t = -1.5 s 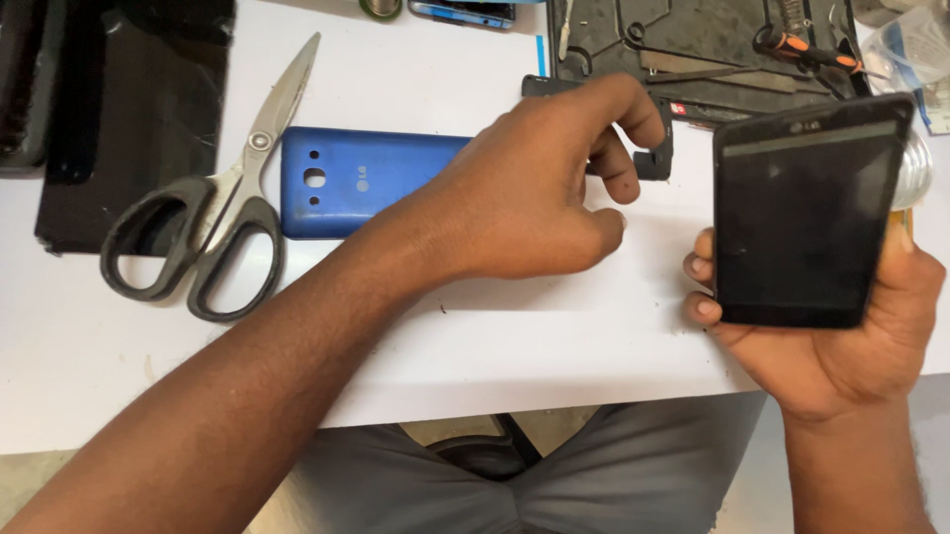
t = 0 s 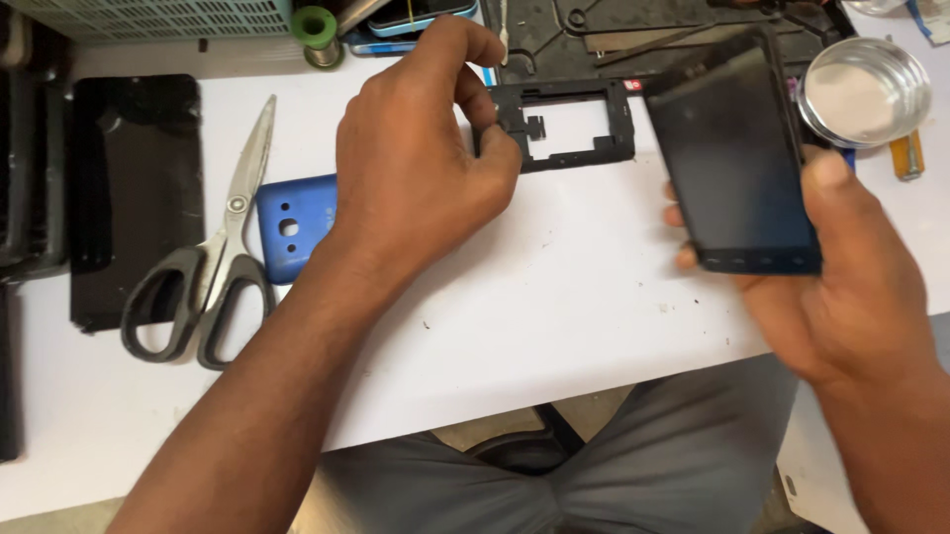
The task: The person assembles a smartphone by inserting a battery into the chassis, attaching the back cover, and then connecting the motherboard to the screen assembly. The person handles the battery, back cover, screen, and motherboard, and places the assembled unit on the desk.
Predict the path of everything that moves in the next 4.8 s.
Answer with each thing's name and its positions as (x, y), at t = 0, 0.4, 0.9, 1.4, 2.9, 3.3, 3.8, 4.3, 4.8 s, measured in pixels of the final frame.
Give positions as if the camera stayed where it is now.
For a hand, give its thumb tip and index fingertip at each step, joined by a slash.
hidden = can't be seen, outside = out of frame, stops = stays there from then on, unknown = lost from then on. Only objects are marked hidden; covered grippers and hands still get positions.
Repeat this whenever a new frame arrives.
LG smartphone body with screen and green motherboard: (735, 157) (678, 248) (644, 261) (640, 266) (640, 266) (640, 266) (640, 266) (635, 265) (643, 255)
black plastic phone midframe: (557, 126) (557, 126) (584, 121) (672, 143) (717, 210) (685, 292) (681, 198) (704, 229) (644, 253)
left hand: (494, 146)/(495, 62) (505, 186)/(511, 43) (518, 179)/(514, 37) (582, 218)/(586, 50) (627, 257)/(630, 114) (645, 272)/(637, 251) (626, 221)/(602, 211) (540, 232)/(573, 222) (540, 204)/(560, 188)
right hand: (817, 166)/(723, 161) (685, 315)/(699, 236) (663, 319)/(654, 251) (826, 196)/(836, 145) (766, 226)/(763, 192) (686, 272)/(686, 237) (671, 278)/(740, 182) (719, 299)/(726, 200) (667, 310)/(653, 225)

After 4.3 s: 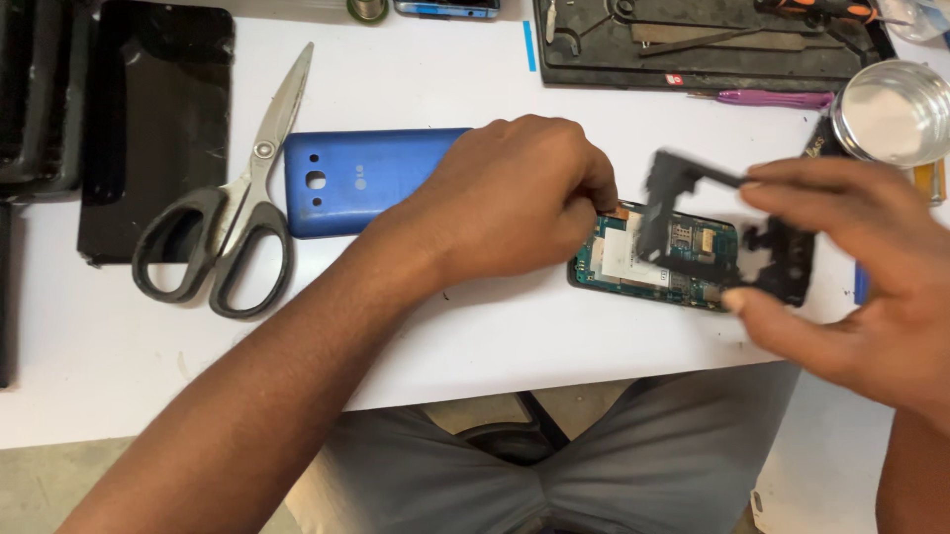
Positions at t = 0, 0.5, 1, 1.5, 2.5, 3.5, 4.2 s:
LG smartphone body with screen and green motherboard: (653, 257) (660, 249) (666, 242) (662, 243) (625, 241) (669, 240) (663, 237)
black plastic phone midframe: (724, 228) (661, 246) (663, 239) (659, 240) (633, 238) (684, 238) (677, 236)
left hand: (565, 211)/(598, 206) (568, 184)/(588, 170) (565, 236)/(603, 141) (559, 250)/(611, 144) (553, 262)/(605, 166) (595, 283)/(636, 185) (592, 280)/(638, 184)
right hand: (734, 298)/(755, 198) (679, 305)/(676, 218) (684, 300)/(685, 215) (674, 300)/(675, 213) (671, 325)/(712, 216) (712, 323)/(774, 228) (704, 323)/(760, 235)

